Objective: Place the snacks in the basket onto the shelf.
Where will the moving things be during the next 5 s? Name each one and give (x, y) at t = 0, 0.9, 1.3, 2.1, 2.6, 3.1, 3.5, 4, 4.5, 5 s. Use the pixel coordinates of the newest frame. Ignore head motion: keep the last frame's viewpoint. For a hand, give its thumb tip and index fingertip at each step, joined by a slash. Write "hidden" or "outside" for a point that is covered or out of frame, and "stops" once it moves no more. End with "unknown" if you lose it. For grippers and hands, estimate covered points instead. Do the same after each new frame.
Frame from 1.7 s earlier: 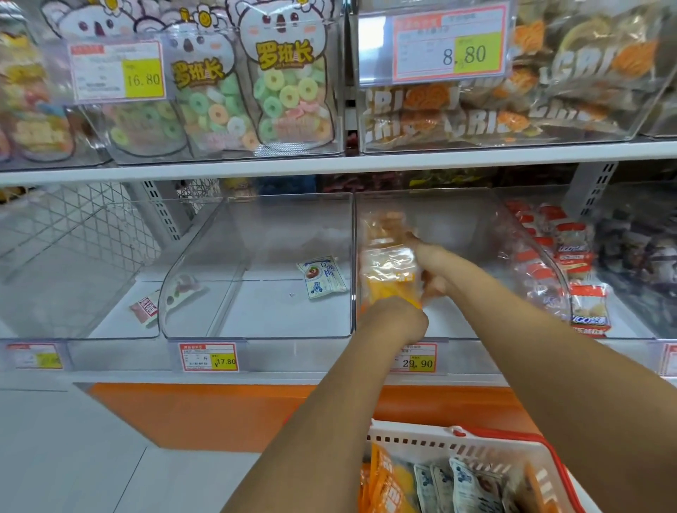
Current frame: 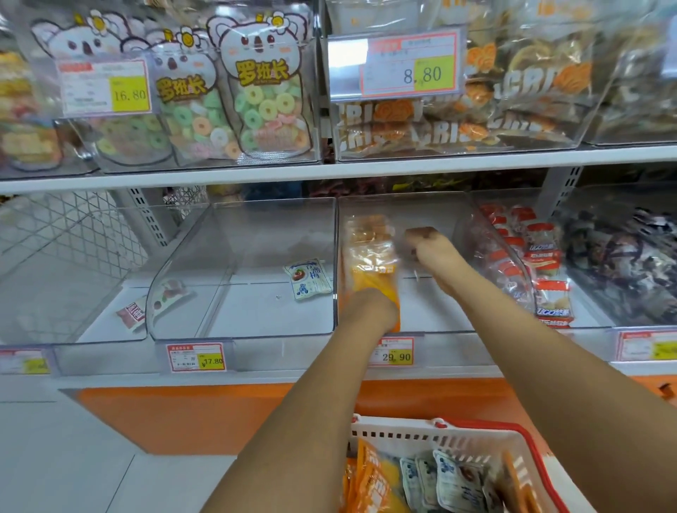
orange dried mango packet: (373, 277) (370, 300) (370, 300) (370, 300) (370, 300) hidden hidden hidden hidden hidden
orange dried mango packet: hidden outside outside (389, 511) (450, 316) (369, 296) (383, 312) (383, 312) (383, 312) hidden
orange dried mango packet: hidden hidden hidden hidden hidden hidden hidden (371, 487) (327, 474) (379, 340)
left hand: (378, 311)/(377, 318) outside/(328, 509) outside/(331, 509) (366, 505)/(366, 500) (318, 374)/(319, 349) (301, 359)/(305, 319) (299, 462)/(308, 404) outside (322, 472)/(333, 483) (357, 388)/(366, 383)
right hand: (404, 231)/(403, 236) outside outside (403, 484)/(408, 492) (458, 319)/(456, 313) (378, 303)/(390, 307) (389, 328)/(399, 311) outside/(383, 499) (341, 496)/(313, 473) (405, 359)/(396, 356)

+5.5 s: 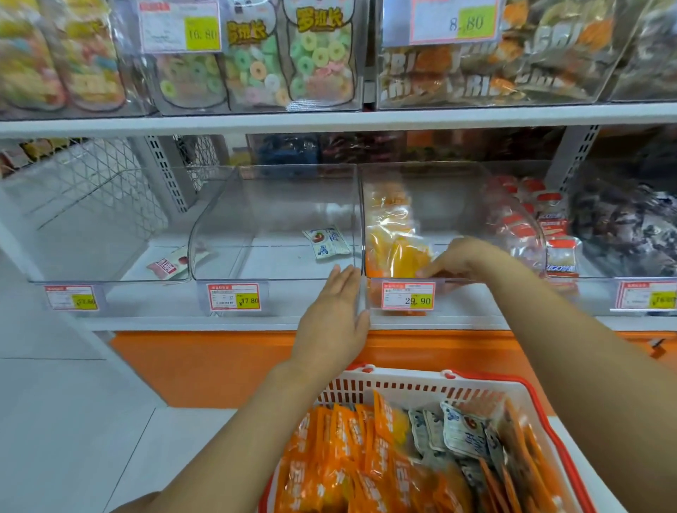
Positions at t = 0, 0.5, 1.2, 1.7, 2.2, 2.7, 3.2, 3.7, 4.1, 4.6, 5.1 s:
orange dried mango packet: (407, 262) (394, 264) (392, 259) (392, 259) (392, 259) hidden hidden hidden hidden hidden hidden
orange dried mango packet: hidden hidden hidden (352, 430) (365, 372) (393, 250) (392, 265) (397, 274) stops
orange dried mango packet: hidden hidden hidden hidden hidden hidden hidden hidden hidden (352, 475) (364, 398)
left hand: (368, 300)/(356, 254) (364, 305)/(356, 257) (298, 480)/(301, 472) (304, 438)/(296, 458) (357, 366)/(362, 373) (370, 275)/(371, 266) (358, 293)/(359, 261) (330, 402)/(331, 386) (298, 467)/(298, 466) (331, 426)/(321, 464) (348, 389)/(358, 391)
right hand: (418, 279)/(436, 277) (412, 264)/(422, 249) (360, 430)/(404, 406) (369, 425)/(360, 409) (376, 354)/(357, 342) (403, 253)/(405, 240) (415, 272)/(422, 270) (391, 294)/(419, 318) (376, 473)/(408, 484) (371, 463)/(366, 468) (387, 360)/(404, 325)

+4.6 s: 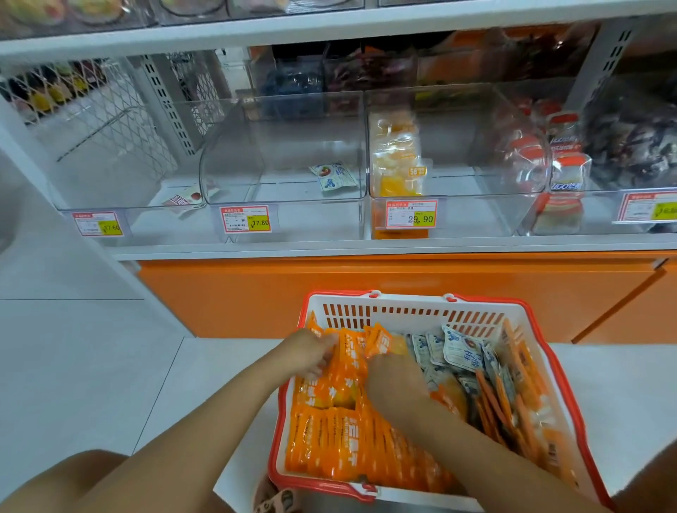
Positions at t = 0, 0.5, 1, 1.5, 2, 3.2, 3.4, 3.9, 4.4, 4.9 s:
orange dried mango packet: (358, 365) (366, 286) (425, 121) (401, 184) (400, 173) (400, 173) (400, 173) (400, 173) hidden hidden
orange dried mango packet: hidden hidden (393, 341) (393, 341) (394, 352) (378, 234) (419, 142) (433, 126) (401, 194) (404, 192)
left hand: (339, 335)/(331, 365) (353, 297)/(362, 298) (349, 215)/(341, 191) (361, 243)/(357, 220) (306, 338)/(303, 338) (364, 239)/(366, 238) (344, 208)/(345, 196) (340, 215)/(340, 205) (330, 229)/(327, 220) (316, 361)/(315, 355)
right hand: (375, 367)/(371, 372) (389, 270)/(407, 242) (442, 128)/(443, 120) (407, 191)/(445, 195) (384, 337)/(392, 332) (388, 228)/(383, 214) (433, 149)/(439, 135) (444, 129)/(448, 120) (417, 181)/(436, 178) (363, 337)/(374, 332)

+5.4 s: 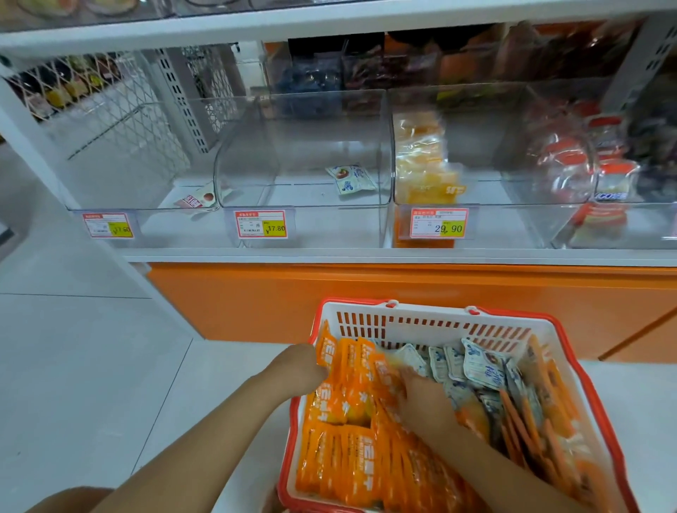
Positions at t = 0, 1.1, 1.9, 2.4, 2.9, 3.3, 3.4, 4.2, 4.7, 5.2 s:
orange dried mango packet: (389, 381) (451, 164) (427, 195) stops
orange dried mango packet: hidden (418, 380) (418, 380) (418, 380) (407, 386) (404, 403) (400, 382) (544, 140) (480, 132) (458, 140)
left hand: (332, 365)/(325, 377) (389, 222)/(375, 184) (374, 262)/(364, 208) (324, 373)/(320, 367) (323, 385)/(318, 368) (322, 382)/(317, 384) (342, 367)/(332, 383) (471, 152)/(472, 158) (477, 169)/(443, 154) (470, 167)/(439, 158)
right hand: (398, 381)/(396, 371) (475, 146)/(479, 130) (441, 184)/(440, 190) (387, 309)/(397, 322) (388, 405)/(413, 362) (390, 401)/(400, 388) (398, 376)/(397, 375) (541, 148)/(550, 163) (499, 127)/(501, 129) (477, 136)/(477, 144)

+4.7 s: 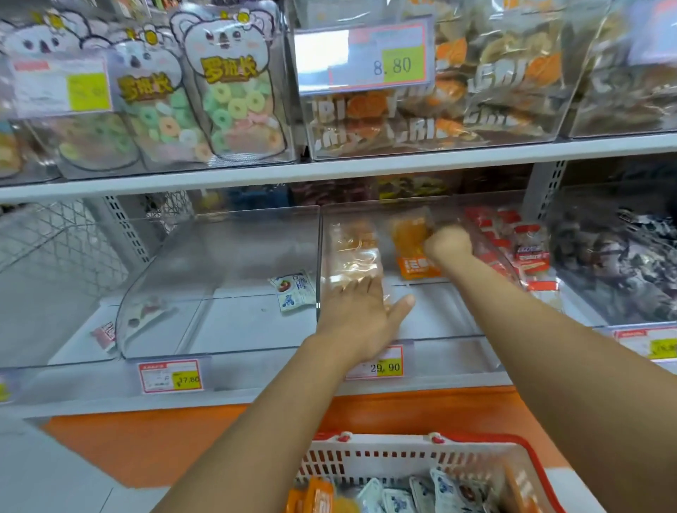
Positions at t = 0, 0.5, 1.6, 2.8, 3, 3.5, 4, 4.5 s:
orange dried mango packet: (414, 244) (398, 246) (398, 251) (398, 251) (398, 251) (398, 251) (398, 251) hidden
orange dried mango packet: hidden hidden hidden outside (401, 485) (408, 281) (413, 252) (401, 256)
left hand: (408, 298)/(377, 274) (403, 292)/(375, 276) (348, 470)/(337, 499) (359, 499)/outside (380, 449)/(368, 489) (387, 309)/(377, 315) (319, 267)/(315, 241) (323, 266)/(317, 236)
right hand: (432, 239)/(435, 238) (415, 243)/(417, 248) (384, 380)/(424, 414) outside (423, 466)/(428, 412) (404, 288)/(397, 268) (412, 248)/(421, 242) (389, 268)/(406, 256)

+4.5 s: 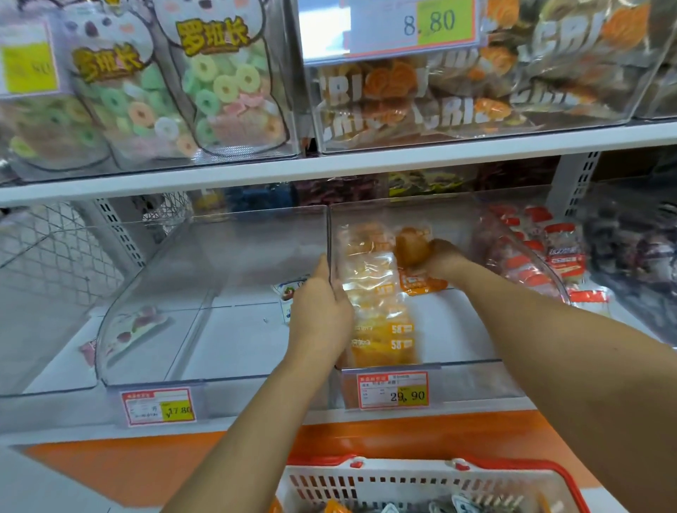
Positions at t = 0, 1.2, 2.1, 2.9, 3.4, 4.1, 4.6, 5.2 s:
orange dried mango packet: (417, 259) (409, 245) stops
orange dried mango packet: hidden hidden hidden hidden hidden outside outside (482, 259)
left hand: (333, 276)/(325, 241) (334, 275)/(334, 243) (339, 269)/(335, 246) (348, 484)/outside outside outside outside (330, 361)/(320, 320)
right hand: (403, 273)/(421, 258) (393, 250)/(411, 252) (387, 254)/(374, 278) (453, 361)/(501, 419) outside outside (504, 512)/(496, 490) (484, 267)/(504, 285)

